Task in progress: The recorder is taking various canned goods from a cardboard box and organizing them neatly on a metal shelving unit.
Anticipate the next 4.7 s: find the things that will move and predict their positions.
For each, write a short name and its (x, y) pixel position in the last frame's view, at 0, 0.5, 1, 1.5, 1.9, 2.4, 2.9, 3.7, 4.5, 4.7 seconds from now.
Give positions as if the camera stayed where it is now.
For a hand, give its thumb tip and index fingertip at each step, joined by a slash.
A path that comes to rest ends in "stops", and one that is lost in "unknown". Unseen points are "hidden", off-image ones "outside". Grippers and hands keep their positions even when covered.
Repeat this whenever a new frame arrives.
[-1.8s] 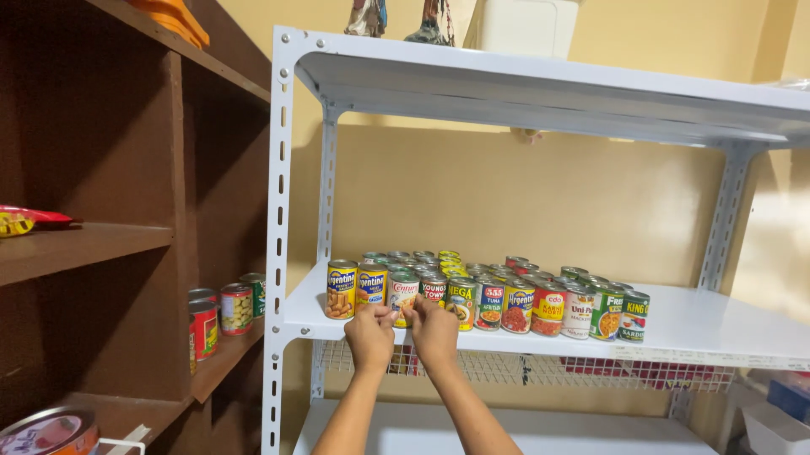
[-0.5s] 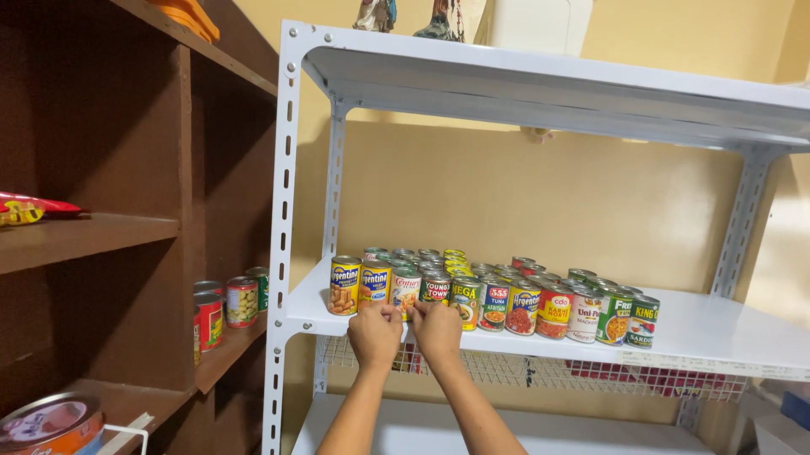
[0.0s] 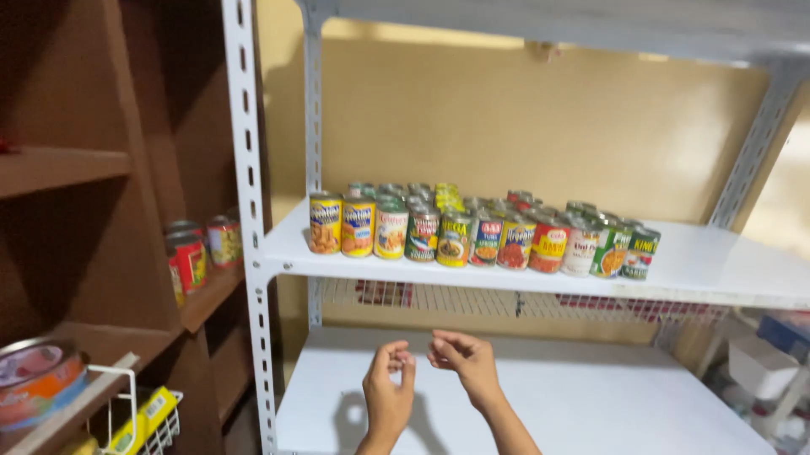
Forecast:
white Century Tuna can: hidden hidden hidden outside outside outside outside outside (632, 406) (647, 381)
left hand: (410, 360)/(404, 346) outside outside outside outside outside outside outside (613, 425)/(582, 397) (630, 398)/(597, 370)
right hand: (443, 341)/(438, 332) outside outside outside outside outside outside outside (615, 418)/(608, 392) (630, 392)/(622, 365)

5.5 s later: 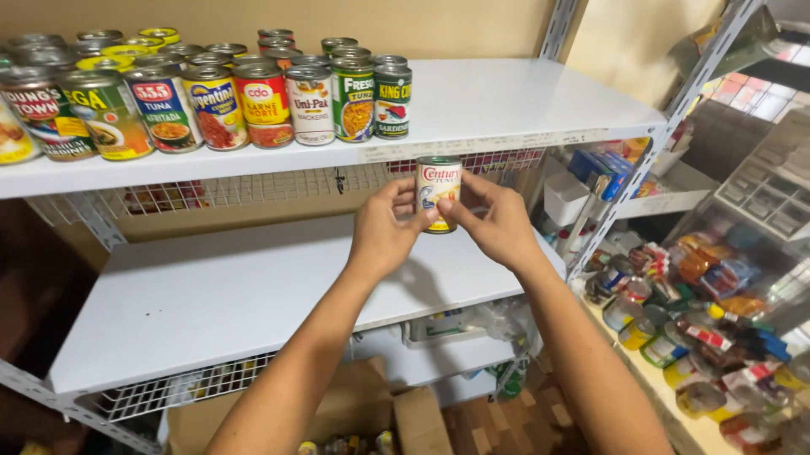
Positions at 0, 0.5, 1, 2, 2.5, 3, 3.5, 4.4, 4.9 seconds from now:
white Century Tuna can: (438, 195) (463, 138) (447, 119) (439, 107) (435, 99) (431, 100) (430, 124) stops
left hand: (435, 213)/(420, 184) (446, 158)/(428, 128) (438, 137)/(422, 109) (423, 127)/(408, 114) (425, 121)/(411, 116) (420, 121)/(408, 121) (431, 136)/(417, 121) outside/(341, 454) (348, 449)/(350, 446)
right hand: (445, 207)/(450, 171) (455, 150)/(460, 116) (442, 127)/(451, 94) (430, 122)/(437, 94) (427, 114)/(433, 96) (420, 112)/(428, 90) (441, 124)/(452, 103) (375, 451)/(372, 450) (391, 453)/(394, 432)

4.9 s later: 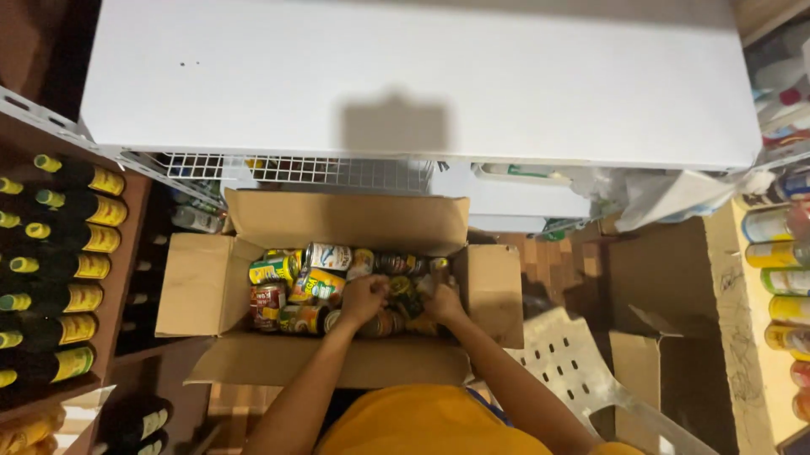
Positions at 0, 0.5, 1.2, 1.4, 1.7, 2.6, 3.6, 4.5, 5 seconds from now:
dark green Young's Town can: (399, 264) (399, 265) (397, 276) (395, 276) (396, 284) (431, 285) outside outside outside
left hand: (386, 286)/(388, 282) (387, 272)/(393, 266) (390, 279)/(390, 272) (398, 279)/(391, 265) (403, 290)/(379, 259) (435, 294)/(428, 276) outside outside outside
right hand: (426, 297)/(433, 278) (418, 282)/(422, 259) (410, 273)/(428, 265) (403, 280)/(411, 279) (404, 283)/(406, 292) (437, 290)/(428, 270) outside outside outside

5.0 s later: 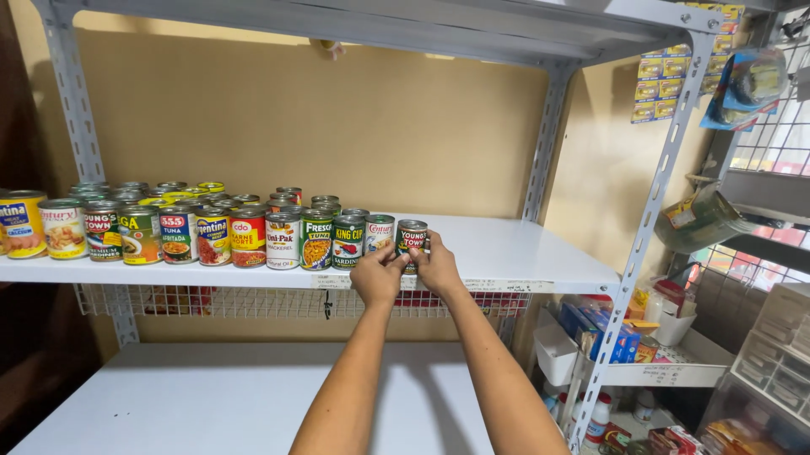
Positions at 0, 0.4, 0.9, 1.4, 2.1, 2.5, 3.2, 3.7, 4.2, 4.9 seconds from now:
left hand: (407, 256)/(392, 244) (405, 254)/(392, 245) (406, 252)/(392, 245) (410, 256)/(398, 248) outside outside outside outside outside outside
right hand: (413, 249)/(427, 229) (412, 248)/(425, 228) (410, 246)/(422, 234) (419, 242)/(442, 231) outside outside outside outside outside outside

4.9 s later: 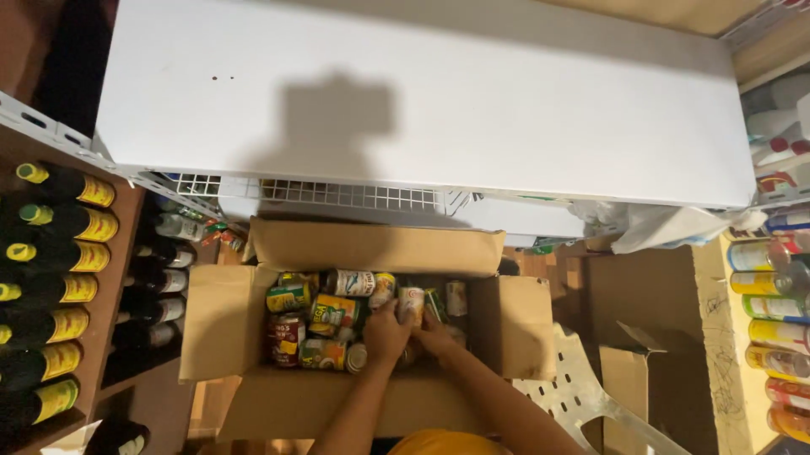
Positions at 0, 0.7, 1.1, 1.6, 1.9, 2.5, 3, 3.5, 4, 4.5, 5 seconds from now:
white Century Tuna can: (410, 306) (412, 304) (406, 300) (384, 292) (392, 295) (420, 287) (557, 225) outside outside outside outside
left hand: (411, 307)/(395, 299) (412, 307)/(397, 299) (400, 303)/(389, 308) (382, 306)/(382, 306) (386, 307)/(384, 300) (426, 298)/(415, 283) (561, 246)/(553, 207) outside outside outside outside
right hand: (406, 327)/(410, 311) (410, 326)/(413, 313) (408, 313)/(401, 313) (394, 305)/(391, 302) (402, 300)/(389, 295) (434, 296)/(419, 286) (570, 235)/(554, 203) outside outside outside outside

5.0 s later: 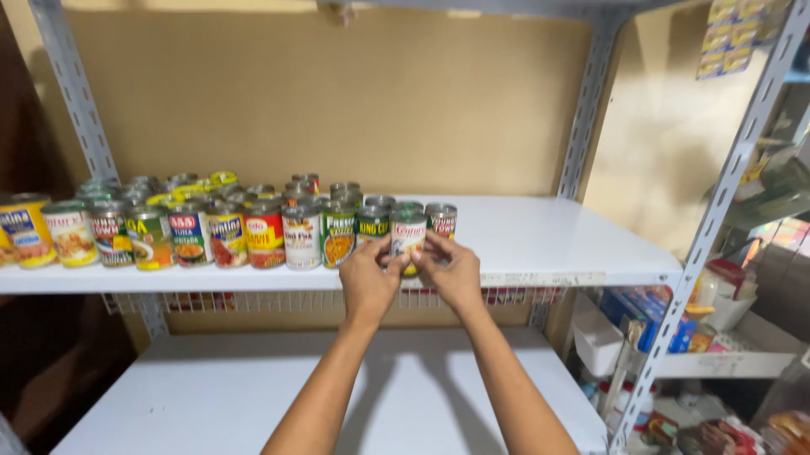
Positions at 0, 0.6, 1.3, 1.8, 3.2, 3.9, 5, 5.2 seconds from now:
left hand: (406, 257)/(390, 236) (403, 251)/(391, 239) (403, 248)/(394, 244) (404, 248)/(395, 245) outside outside outside outside
right hand: (415, 255)/(424, 231) (411, 250)/(422, 230) (412, 245)/(425, 228) (412, 245)/(425, 241) outside outside outside outside

